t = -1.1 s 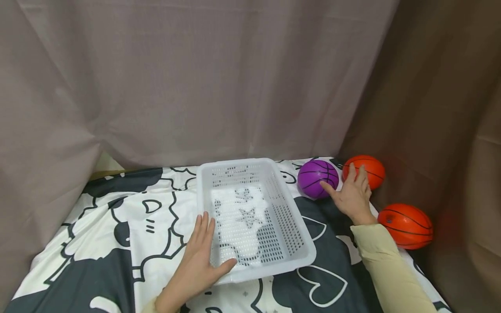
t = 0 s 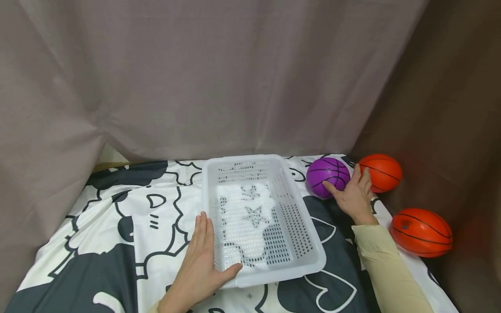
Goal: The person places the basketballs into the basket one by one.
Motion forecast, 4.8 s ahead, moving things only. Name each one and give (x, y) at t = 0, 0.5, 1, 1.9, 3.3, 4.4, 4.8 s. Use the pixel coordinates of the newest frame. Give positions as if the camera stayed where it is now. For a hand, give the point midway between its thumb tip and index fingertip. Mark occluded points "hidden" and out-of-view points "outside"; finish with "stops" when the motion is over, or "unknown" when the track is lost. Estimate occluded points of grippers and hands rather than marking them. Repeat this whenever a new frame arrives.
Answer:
right hand: (349, 172) (341, 173) (340, 175) (349, 174) (351, 173) (344, 177) (340, 178)

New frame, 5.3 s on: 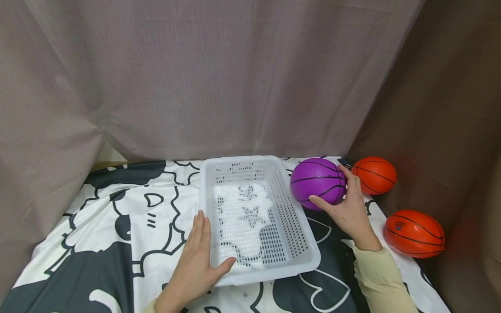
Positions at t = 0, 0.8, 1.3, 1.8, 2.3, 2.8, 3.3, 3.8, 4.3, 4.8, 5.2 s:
purple basketball: (318, 184) (313, 187) (310, 190) (308, 191) (304, 192) (300, 195) (297, 198) (294, 199) (292, 199) (291, 200) (266, 210)
right hand: (333, 180) (329, 184) (324, 188) (322, 189) (318, 192) (313, 193) (309, 195) (306, 196) stops

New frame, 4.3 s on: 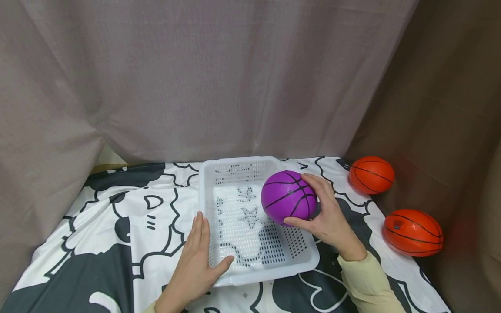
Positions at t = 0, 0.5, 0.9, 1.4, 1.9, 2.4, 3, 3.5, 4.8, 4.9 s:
purple basketball: (289, 198) (288, 199) (264, 208) stops
right hand: (302, 197) (300, 199) (301, 199) (309, 197) (337, 191) (383, 187) (410, 203) (411, 211) (413, 215) (414, 215)

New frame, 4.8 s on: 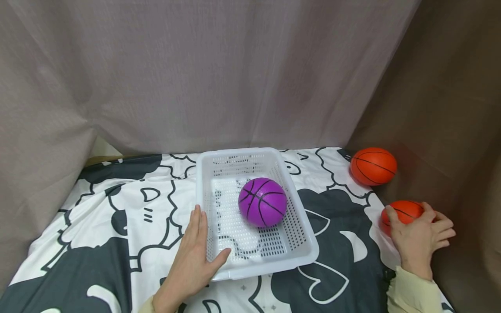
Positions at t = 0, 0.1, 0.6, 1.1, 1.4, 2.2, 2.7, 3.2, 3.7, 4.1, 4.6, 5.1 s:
orange basketball: (407, 222) (407, 222) (401, 226) (398, 228) (397, 229) (383, 220) (368, 213) (360, 211) (353, 210) (346, 210) (336, 212) (333, 212)
right hand: (415, 208) (416, 208) (414, 209) (406, 213) (406, 214) (396, 204) (380, 198) (370, 196) (363, 196) (355, 196) (344, 198) (340, 198)

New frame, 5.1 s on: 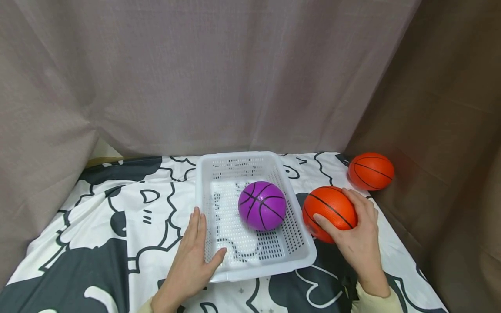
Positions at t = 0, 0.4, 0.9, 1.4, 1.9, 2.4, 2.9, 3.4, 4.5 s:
orange basketball: (330, 215) (328, 214) (327, 212) (322, 213) (308, 215) (292, 219) (266, 234) stops
right hand: (337, 202) (336, 200) (334, 200) (329, 201) (313, 206) (295, 211) (301, 208) (310, 207) (371, 168)

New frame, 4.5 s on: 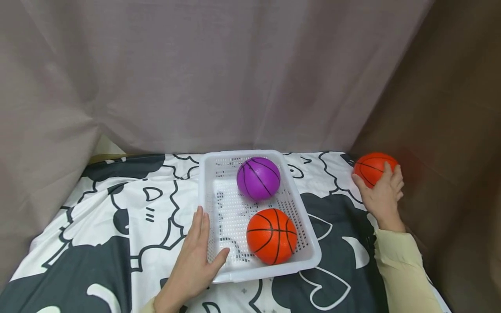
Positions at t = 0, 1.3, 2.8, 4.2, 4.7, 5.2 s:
orange basketball: (377, 171) (377, 172) (363, 191) (346, 174) (342, 177) (332, 180)
right hand: (378, 169) (378, 169) (375, 177) (359, 162) (355, 165) (343, 169)

